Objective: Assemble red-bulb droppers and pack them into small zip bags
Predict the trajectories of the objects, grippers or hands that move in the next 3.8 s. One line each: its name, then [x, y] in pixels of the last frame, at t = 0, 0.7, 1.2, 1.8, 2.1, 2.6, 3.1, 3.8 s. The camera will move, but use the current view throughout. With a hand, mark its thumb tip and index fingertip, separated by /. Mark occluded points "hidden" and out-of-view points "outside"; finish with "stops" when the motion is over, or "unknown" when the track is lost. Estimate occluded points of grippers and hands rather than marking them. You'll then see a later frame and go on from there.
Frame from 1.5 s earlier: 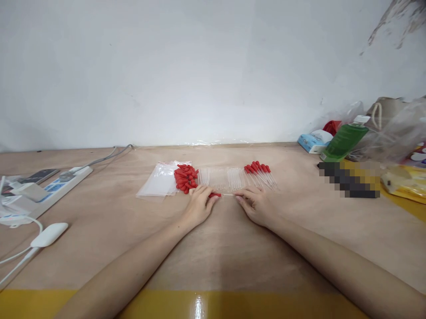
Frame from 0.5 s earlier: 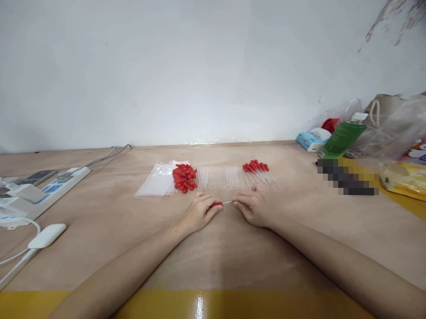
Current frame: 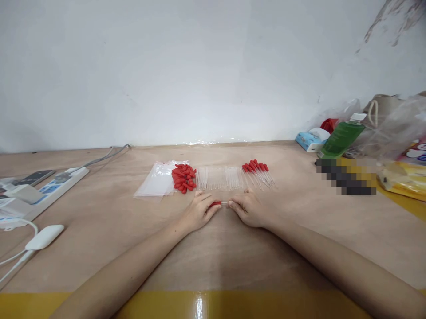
red rubber bulb: [216, 204] [264, 164] [272, 167] stops
clear dropper tube: [226, 204] [270, 175] [273, 177] [278, 179] stops
red rubber bulb: hidden hidden hidden hidden hidden [186, 179] [200, 187] [214, 199]
clear dropper tube: hidden hidden hidden [243, 175] [244, 177] [238, 185] [235, 189] [226, 199]
left hand: [220, 206]/[222, 205] [197, 188]/[203, 185] [193, 186]/[198, 181] [192, 181]/[193, 181] [188, 181]/[193, 182] [189, 181]/[192, 179] [203, 188]/[201, 188] [218, 200]/[220, 201]
right hand: [231, 203]/[232, 211] [267, 171]/[270, 176] [250, 173]/[251, 177] [248, 171]/[249, 175] [249, 179]/[246, 177] [246, 189]/[240, 186] [241, 193]/[239, 194] [235, 201]/[231, 203]

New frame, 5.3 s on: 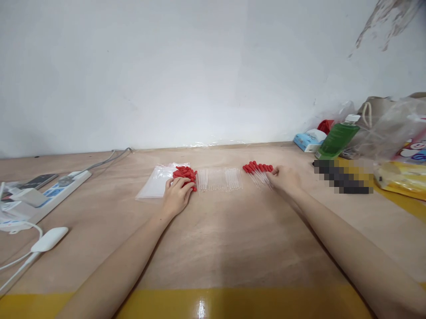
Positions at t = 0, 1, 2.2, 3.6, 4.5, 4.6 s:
red rubber bulb: hidden [208, 192] [217, 203] [264, 161] hidden hidden
clear dropper tube: hidden [239, 171] [227, 202] [271, 169] hidden hidden
left hand: [191, 188]/[196, 185] [209, 195]/[209, 192] [218, 204]/[222, 206] [210, 199]/[211, 193] [187, 173]/[191, 173] [188, 174]/[191, 175]
right hand: [268, 174]/[271, 178] [240, 174]/[240, 178] [239, 201]/[227, 201] [269, 169]/[271, 173] [245, 177]/[249, 186] [246, 176]/[248, 185]

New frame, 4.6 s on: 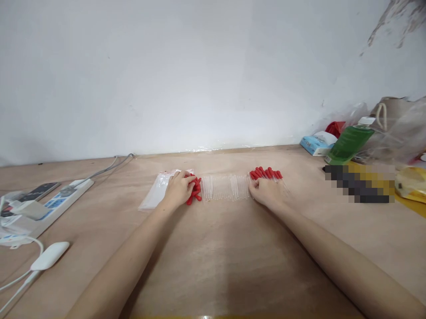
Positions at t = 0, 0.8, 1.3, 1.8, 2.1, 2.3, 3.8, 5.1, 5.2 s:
red rubber bulb: hidden [185, 173] [219, 197] [222, 205] [222, 209] [222, 212] hidden hidden hidden
clear dropper tube: [250, 181] [246, 181] [233, 195] [233, 204] [234, 206] [234, 210] hidden hidden hidden
left hand: [192, 181]/[196, 182] [190, 173]/[194, 171] [223, 200]/[224, 196] [226, 205]/[228, 207] [228, 209]/[229, 211] [229, 212]/[230, 214] [229, 213]/[233, 200] [198, 182]/[196, 184] [197, 182]/[196, 184]
right hand: [253, 183]/[256, 193] [249, 185]/[247, 184] [242, 198]/[238, 197] [242, 202]/[235, 204] [242, 205]/[239, 208] [241, 208]/[241, 213] [262, 179]/[265, 185] [258, 196]/[261, 199] [257, 196]/[261, 199]

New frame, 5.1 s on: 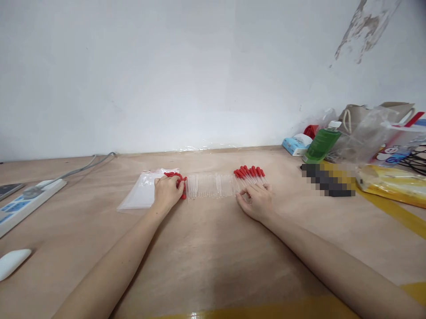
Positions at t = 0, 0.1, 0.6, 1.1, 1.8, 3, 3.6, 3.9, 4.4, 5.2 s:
red rubber bulb: hidden hidden hidden hidden hidden [212, 204] [215, 213] [214, 213] [258, 171] hidden
clear dropper tube: [235, 191] [235, 191] [235, 192] [235, 192] [236, 192] [226, 204] [226, 212] [225, 213] [264, 179] hidden
left hand: [182, 182]/[181, 184] [182, 182]/[181, 183] [180, 181]/[180, 177] [177, 180]/[175, 184] [176, 180]/[176, 180] [218, 207]/[220, 202] [220, 214]/[222, 216] [220, 215]/[222, 216] [217, 212]/[219, 211] [217, 213]/[219, 211]
right hand: [240, 194]/[244, 197] [240, 194]/[243, 197] [240, 195]/[244, 198] [240, 195]/[244, 198] [240, 195]/[244, 198] [235, 209]/[228, 206] [234, 211]/[229, 212] [230, 212]/[226, 216] [257, 179]/[257, 184] [243, 179]/[248, 185]

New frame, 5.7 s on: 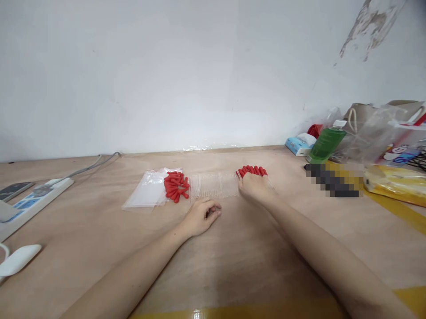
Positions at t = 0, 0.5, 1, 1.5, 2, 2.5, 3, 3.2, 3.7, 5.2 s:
red rubber bulb: hidden hidden hidden [213, 199] [214, 204] [217, 210] [217, 214] [214, 205] [259, 170] hidden
clear dropper tube: [238, 177] [238, 187] [238, 189] [231, 196] [227, 204] [228, 208] [227, 213] [226, 209] [263, 179] hidden
left hand: [220, 213]/[223, 211] [190, 183]/[189, 183] [190, 180]/[191, 180] [217, 203]/[215, 197] [219, 205]/[221, 205] [221, 212]/[221, 214] [221, 215]/[220, 217] [217, 209]/[217, 202] [216, 208]/[218, 208] [183, 185]/[186, 193]
right hand: [243, 181]/[243, 186] [246, 193]/[239, 190] [245, 195]/[242, 194] [240, 201]/[239, 201] [237, 205]/[233, 206] [238, 205]/[234, 207] [234, 210]/[235, 218] [235, 210]/[235, 215] [253, 175]/[257, 183] [242, 197]/[240, 198]

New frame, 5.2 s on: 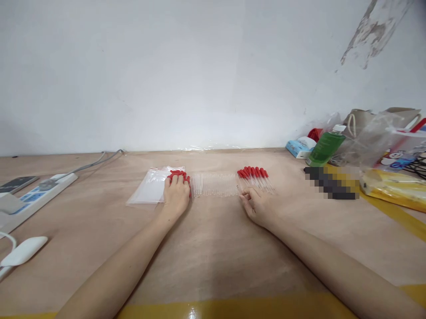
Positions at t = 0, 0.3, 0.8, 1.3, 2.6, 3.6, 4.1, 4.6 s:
red rubber bulb: hidden [196, 181] [218, 199] [219, 208] hidden hidden hidden hidden
clear dropper tube: [239, 191] [238, 193] [230, 200] [230, 207] hidden hidden hidden hidden
clear dropper tube: hidden hidden hidden hidden hidden [237, 178] [237, 169] [227, 193]
left hand: [186, 183]/[189, 191] [194, 185]/[198, 184] [216, 202]/[222, 200] [221, 208]/[224, 209] [219, 209]/[220, 210] [188, 187]/[189, 189] [191, 183]/[193, 182] [215, 196]/[206, 197]
right hand: [243, 196]/[242, 197] [242, 199]/[240, 199] [236, 206]/[232, 203] [237, 207]/[232, 207] [242, 178]/[246, 188] [239, 178]/[242, 187] [239, 174]/[236, 174] [232, 199]/[233, 200]

